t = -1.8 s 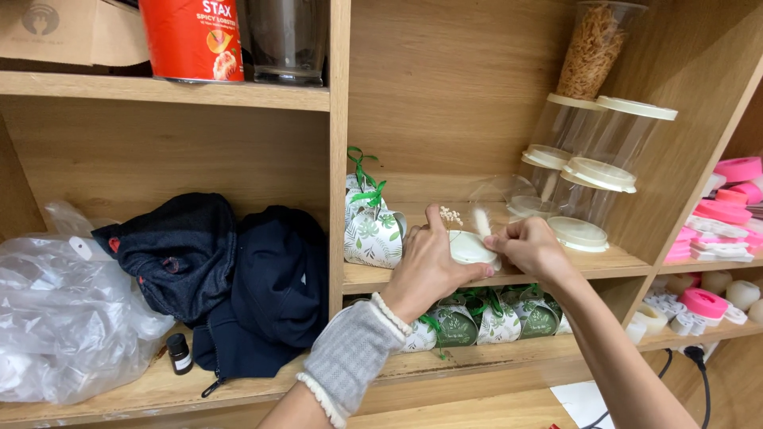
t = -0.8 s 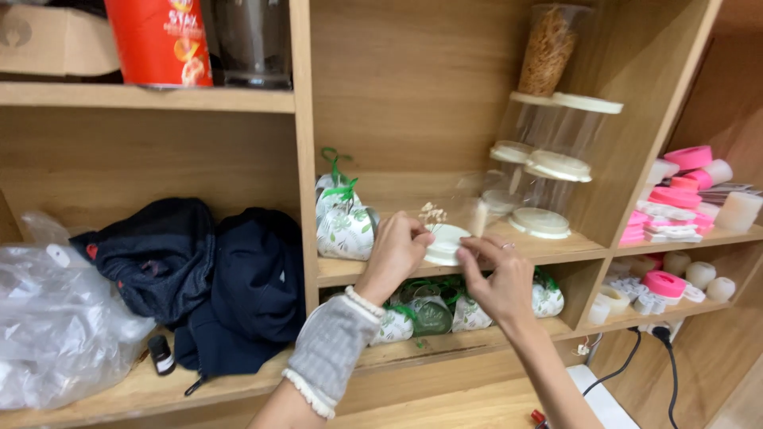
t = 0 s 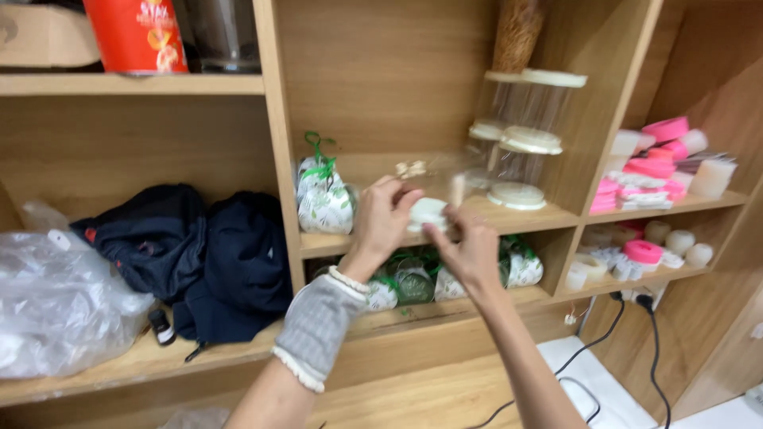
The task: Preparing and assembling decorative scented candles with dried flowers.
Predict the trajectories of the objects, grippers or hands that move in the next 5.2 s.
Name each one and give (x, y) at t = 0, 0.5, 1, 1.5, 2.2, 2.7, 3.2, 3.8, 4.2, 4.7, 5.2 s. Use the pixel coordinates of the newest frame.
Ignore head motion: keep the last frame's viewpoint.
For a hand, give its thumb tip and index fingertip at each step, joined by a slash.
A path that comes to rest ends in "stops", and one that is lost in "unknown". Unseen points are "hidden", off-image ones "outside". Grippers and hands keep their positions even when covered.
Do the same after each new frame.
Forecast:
sprig of small white dried flowers: (410, 170) outside outside outside outside hidden hidden hidden hidden hidden hidden
dried bunny tail grass stem: (457, 191) (408, 372) outside outside hidden hidden hidden outside stops
left hand: (418, 195)/(412, 195) outside outside outside outside outside outside outside outside outside outside
right hand: (430, 223)/(449, 210) outside outside outside outside outside outside outside outside outside outside

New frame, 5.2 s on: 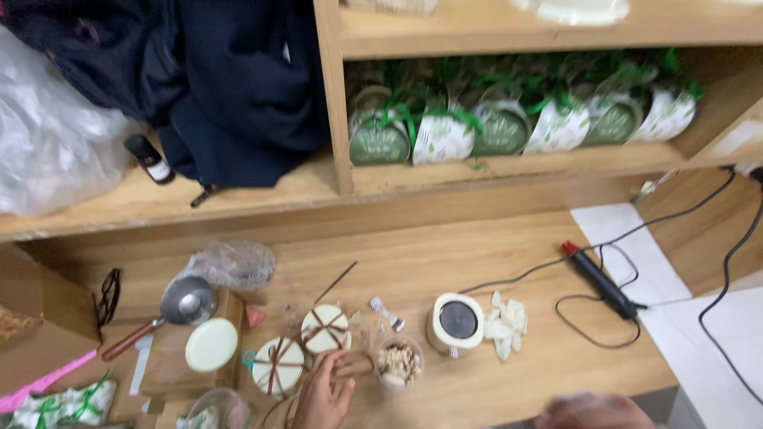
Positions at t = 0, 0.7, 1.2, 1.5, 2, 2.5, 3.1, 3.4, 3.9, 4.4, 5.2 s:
small white wax figurine: (478, 349) (474, 269) (403, 289) stops
left hand: (349, 382)/(343, 351) (348, 340)/(349, 314) outside/(225, 410) outside (291, 405)/(290, 386) (332, 385)/(331, 370) (293, 392)/(294, 379) (334, 371)/(329, 371) (131, 377)/(122, 364) outside outside
right hand: (575, 422)/(567, 382) (492, 292)/(499, 251) (403, 293)/(407, 284) (400, 292)/(401, 279) (462, 306)/(468, 320) (455, 369)/(455, 380) (437, 373)/(442, 360) (477, 387)/(481, 374) (248, 331)/(263, 324) (191, 311)/(224, 304) outside

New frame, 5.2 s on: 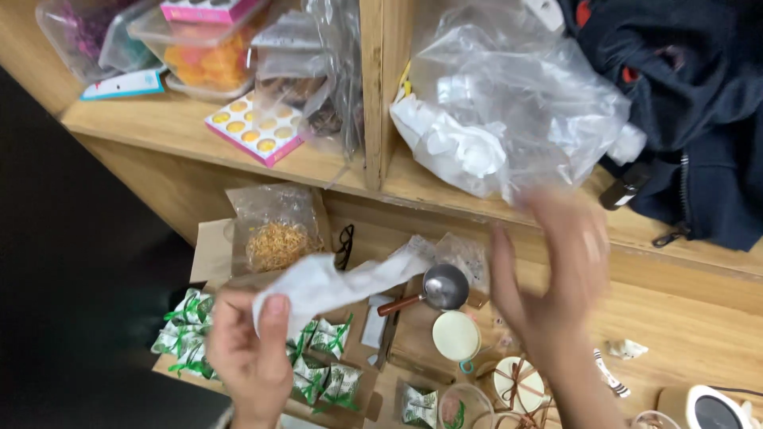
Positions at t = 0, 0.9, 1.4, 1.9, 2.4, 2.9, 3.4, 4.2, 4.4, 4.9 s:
white paper tissue: (328, 284) (417, 298) (456, 317) (460, 302) (453, 304) (463, 309) (462, 310) (466, 315) (468, 315) (476, 325)
metal measuring spoon: (436, 287) (435, 296) (454, 322) (458, 318) (472, 305) (468, 313) (475, 313) (476, 317) (479, 314) (480, 323)
left hand: (280, 304)/(277, 312) (372, 309)/(398, 291) (445, 310)/(443, 302) (448, 297)/(445, 308) (437, 301)/(442, 297) (463, 311)/(461, 308) (461, 312)/(464, 304) (468, 312)/(467, 310) (466, 314)/(466, 307) (470, 323)/(471, 319)
right hand: (483, 236)/(501, 207) (479, 341)/(485, 370) (476, 364)/(482, 382) (475, 366)/(483, 396) (497, 365)/(502, 394) (484, 373)/(497, 388) (491, 374)/(504, 392) (501, 363)/(513, 385) (500, 359)/(511, 379) (502, 361)/(505, 358)

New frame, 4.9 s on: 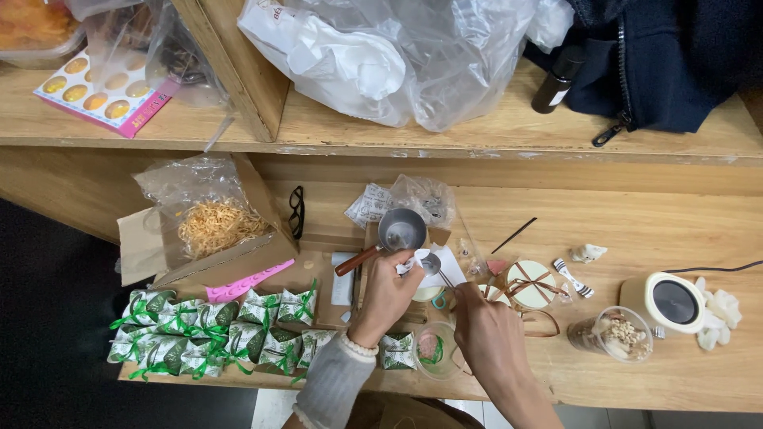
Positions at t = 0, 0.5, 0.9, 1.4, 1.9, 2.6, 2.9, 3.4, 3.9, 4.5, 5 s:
white paper tissue: (429, 266) (424, 264) (427, 263) (407, 251) (416, 262) (431, 253) (432, 259) (418, 317) (434, 252) (437, 255) (435, 283)
metal measuring spoon: (430, 263) (433, 267) (438, 262) (452, 239) (430, 251) (444, 250) (443, 252) (435, 302) (461, 236) (441, 242) (447, 283)
left hand: (420, 266)/(423, 261) (428, 265)/(428, 262) (425, 266)/(430, 263) (410, 255)/(414, 246) (422, 260)/(419, 245) (437, 248)/(442, 248) (436, 254)/(442, 255) (423, 301)/(415, 297) (438, 250)/(434, 245) (438, 250)/(444, 243) (438, 280)/(428, 282)
right hand: (457, 297)/(461, 293) (459, 312)/(461, 293) (470, 294)/(472, 292) (484, 278)/(485, 278) (458, 298)/(462, 294) (473, 303)/(473, 290) (477, 294)/(476, 284) (497, 316)/(480, 294) (483, 285)/(486, 287) (453, 296)/(454, 284) (490, 331)/(485, 315)

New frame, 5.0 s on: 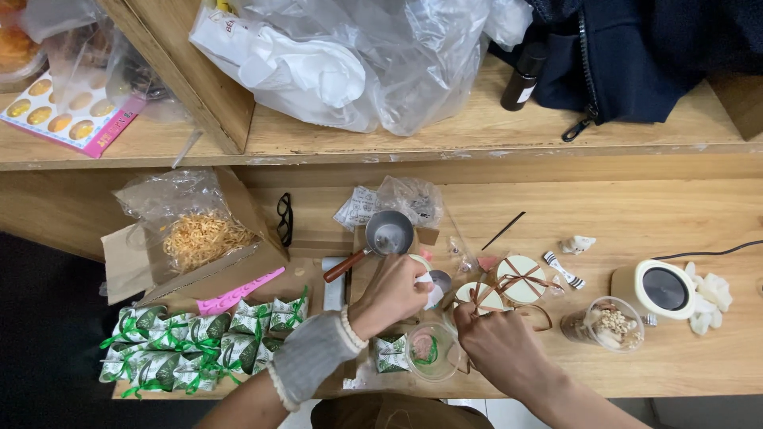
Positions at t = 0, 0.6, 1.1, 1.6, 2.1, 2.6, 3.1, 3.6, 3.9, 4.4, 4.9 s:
white paper tissue: (426, 285) (440, 249) (420, 265) (417, 263) (426, 259) (432, 332) (436, 249) (418, 228) (441, 243) (418, 307) (354, 276)
metal measuring spoon: (438, 284) (447, 238) (472, 245) (447, 254) (432, 253) (446, 330) (449, 249) (460, 233) (444, 231) (495, 250) (486, 246)
left hand: (428, 281)/(419, 284) (440, 241)/(452, 241) (420, 261)/(430, 258) (415, 264)/(425, 265) (432, 261)/(426, 259) (439, 324)/(425, 316) (449, 250)/(445, 259) (406, 218)/(433, 206) (441, 243)/(447, 232) (420, 309)/(426, 308) (351, 282)/(340, 289)
right hand: (483, 330)/(477, 315) (449, 287)/(450, 273) (483, 289)/(477, 290) (492, 276)/(498, 269) (470, 281)/(472, 281) (443, 301)/(450, 307) (490, 243)/(473, 258) (525, 258)/(498, 254) (489, 271)/(474, 262) (523, 249)/(515, 255) (467, 226)/(468, 222)

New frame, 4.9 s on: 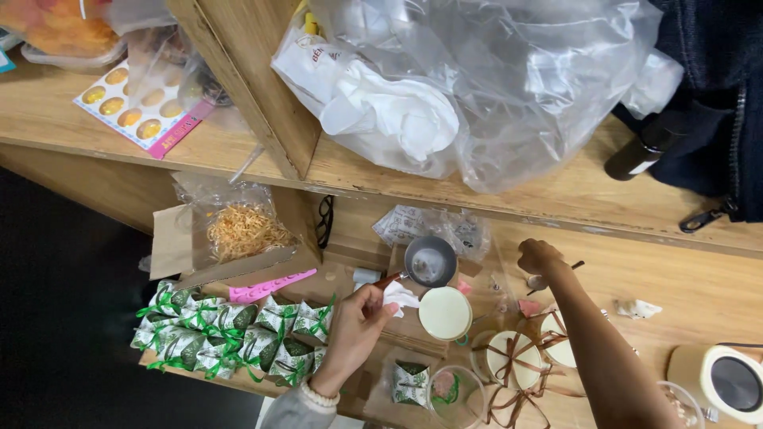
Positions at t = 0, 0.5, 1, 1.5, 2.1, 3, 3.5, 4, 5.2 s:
white paper tissue: (399, 297) (485, 322) (565, 379) (515, 329) (503, 353) (465, 328) (461, 344) hidden (419, 299)
small metal saucepan with wooden handle: (429, 261) (429, 261) (444, 266) (492, 369) (508, 398) (488, 357) (475, 354) (488, 390) (368, 294)
left hand: (395, 303)/(382, 308) (430, 307)/(412, 276) (415, 296)/(399, 307) (456, 408)/(439, 399) outside/(439, 428) (441, 406)/(412, 396) (426, 386)/(408, 373) (428, 405)/(410, 389) (333, 329)/(337, 353)
right hand: (521, 256)/(522, 252) (481, 340)/(472, 328) (570, 394)/(573, 378) (494, 350)/(491, 342) (529, 411)/(513, 383) (481, 351)/(475, 349) (477, 369)/(465, 359) (480, 391)/(482, 391) (470, 290)/(464, 275)

